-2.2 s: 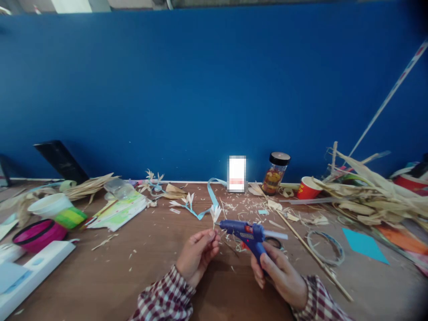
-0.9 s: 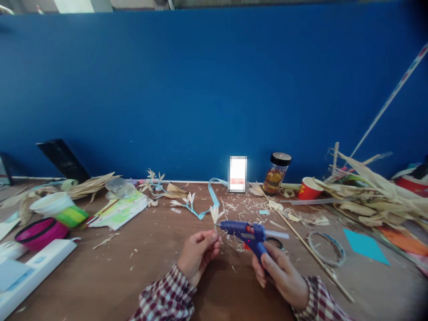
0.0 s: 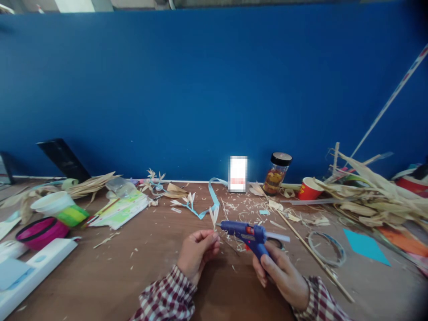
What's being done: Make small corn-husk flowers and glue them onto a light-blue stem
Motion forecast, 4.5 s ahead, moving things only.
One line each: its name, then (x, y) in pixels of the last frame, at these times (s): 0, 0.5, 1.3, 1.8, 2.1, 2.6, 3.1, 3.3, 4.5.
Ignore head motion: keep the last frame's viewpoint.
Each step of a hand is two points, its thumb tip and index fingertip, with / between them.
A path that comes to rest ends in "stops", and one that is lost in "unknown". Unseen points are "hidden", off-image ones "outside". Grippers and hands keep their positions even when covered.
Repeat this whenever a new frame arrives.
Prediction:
right hand: (260, 254)/(254, 257) (258, 257)/(249, 248) (258, 255)/(248, 239) (259, 256)/(248, 245) (257, 256)/(247, 245) (258, 255)/(248, 246) (259, 255)/(249, 248) (258, 255)/(249, 248) (259, 256)/(247, 241)

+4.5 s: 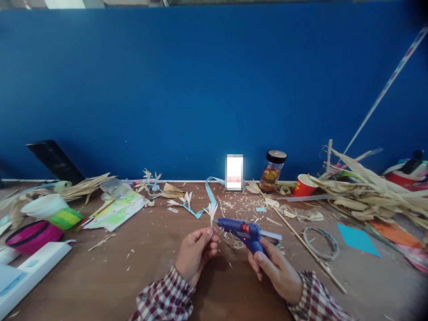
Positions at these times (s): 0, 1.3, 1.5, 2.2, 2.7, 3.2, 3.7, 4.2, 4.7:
blue hot glue gun: (247, 233) (246, 235) (246, 233) (247, 235) (247, 234) (246, 234) (253, 232) (337, 232) (336, 245)
right hand: (255, 252)/(244, 238) (254, 254)/(244, 242) (254, 253)/(244, 243) (254, 254)/(244, 242) (254, 253)/(244, 240) (254, 254)/(244, 244) (263, 254)/(256, 230) (360, 254)/(350, 233) (358, 268)/(347, 247)

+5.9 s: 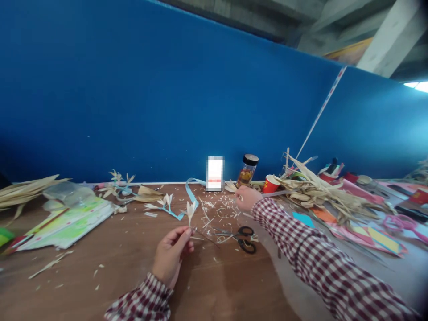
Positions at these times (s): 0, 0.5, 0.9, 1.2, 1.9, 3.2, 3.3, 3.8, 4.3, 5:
small corn-husk flower: (191, 212) (196, 215) (213, 217) (211, 221) (211, 222) (209, 220) (209, 220) (210, 220) (210, 221) (213, 224)
small light-blue paper piece: (224, 216) (205, 229) (207, 231) (209, 232) (213, 234) (213, 229) (213, 229) (214, 230) (213, 231) (215, 234)
left hand: (192, 231)/(190, 228) (199, 234)/(196, 232) (213, 235)/(201, 217) (211, 239)/(206, 222) (210, 240)/(207, 226) stops
right hand: (237, 199)/(236, 200) (210, 227)/(207, 228) (217, 219)/(218, 223) (215, 223)/(216, 227) (214, 226)/(215, 230) (219, 219)/(215, 226) (217, 221)/(215, 224) (213, 227)/(212, 228) (214, 225)/(212, 228) (215, 223)/(214, 230)

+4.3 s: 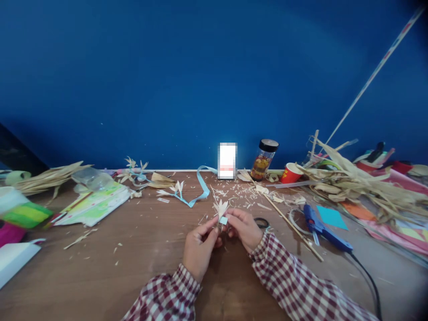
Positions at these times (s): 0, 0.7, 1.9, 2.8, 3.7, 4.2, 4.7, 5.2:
small corn-husk flower: (221, 210) (224, 214) (221, 218) (213, 217) (210, 218) (209, 219) (210, 218) (213, 220)
small light-blue paper piece: (223, 220) (226, 224) (224, 230) (217, 223) (217, 226) (215, 227) (218, 226) (220, 224)
left hand: (219, 229)/(218, 216) (218, 227)/(216, 217) (216, 225)/(217, 230) (214, 224)/(213, 221) (214, 224)/(211, 227) (213, 224)/(210, 225) (214, 223)/(211, 224) (217, 226)/(212, 215)
right hand: (225, 215)/(222, 218) (226, 213)/(225, 220) (222, 219)/(221, 224) (218, 225)/(217, 215) stops

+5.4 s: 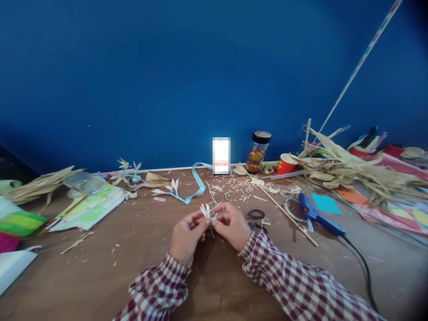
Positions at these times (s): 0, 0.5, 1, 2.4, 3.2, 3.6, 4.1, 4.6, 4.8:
small corn-husk flower: (207, 214) (207, 212) (208, 211) (216, 212) (216, 212) (217, 212) (216, 211) (215, 214) (208, 212)
left hand: (210, 219)/(206, 212) (210, 220)/(206, 214) (211, 220)/(205, 210) (211, 225)/(211, 221) (210, 222)/(210, 221) (211, 221)/(207, 216) (202, 214)/(206, 214) (214, 224)/(211, 219) (209, 220)/(207, 211)
right hand: (214, 221)/(216, 213) (214, 219)/(215, 214) (214, 223)/(210, 216) (214, 215)/(212, 217) (215, 215)/(213, 218) (214, 216)/(212, 219) (215, 215)/(213, 219) (215, 219)/(210, 220) (215, 214)/(211, 210)

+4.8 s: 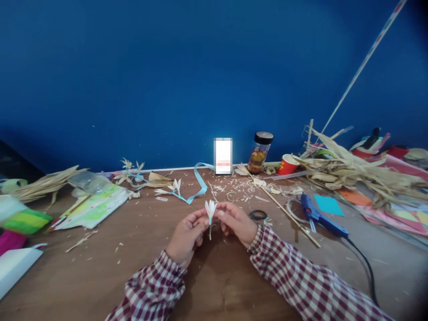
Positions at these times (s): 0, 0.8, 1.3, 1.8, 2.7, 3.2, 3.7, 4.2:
small corn-husk flower: (211, 212) (201, 207) (205, 208) (205, 210) (209, 212) stops
small light-blue paper piece: (210, 221) (205, 214) (212, 214) (212, 216) stops
left hand: (212, 220)/(209, 211) (202, 215)/(200, 208) (207, 217)/(205, 212) (208, 218)/(205, 211) (211, 220)/(205, 210) (214, 223)/(214, 224) stops
right hand: (218, 214)/(214, 210) (226, 209)/(224, 195) (211, 223)/(212, 228) unknown

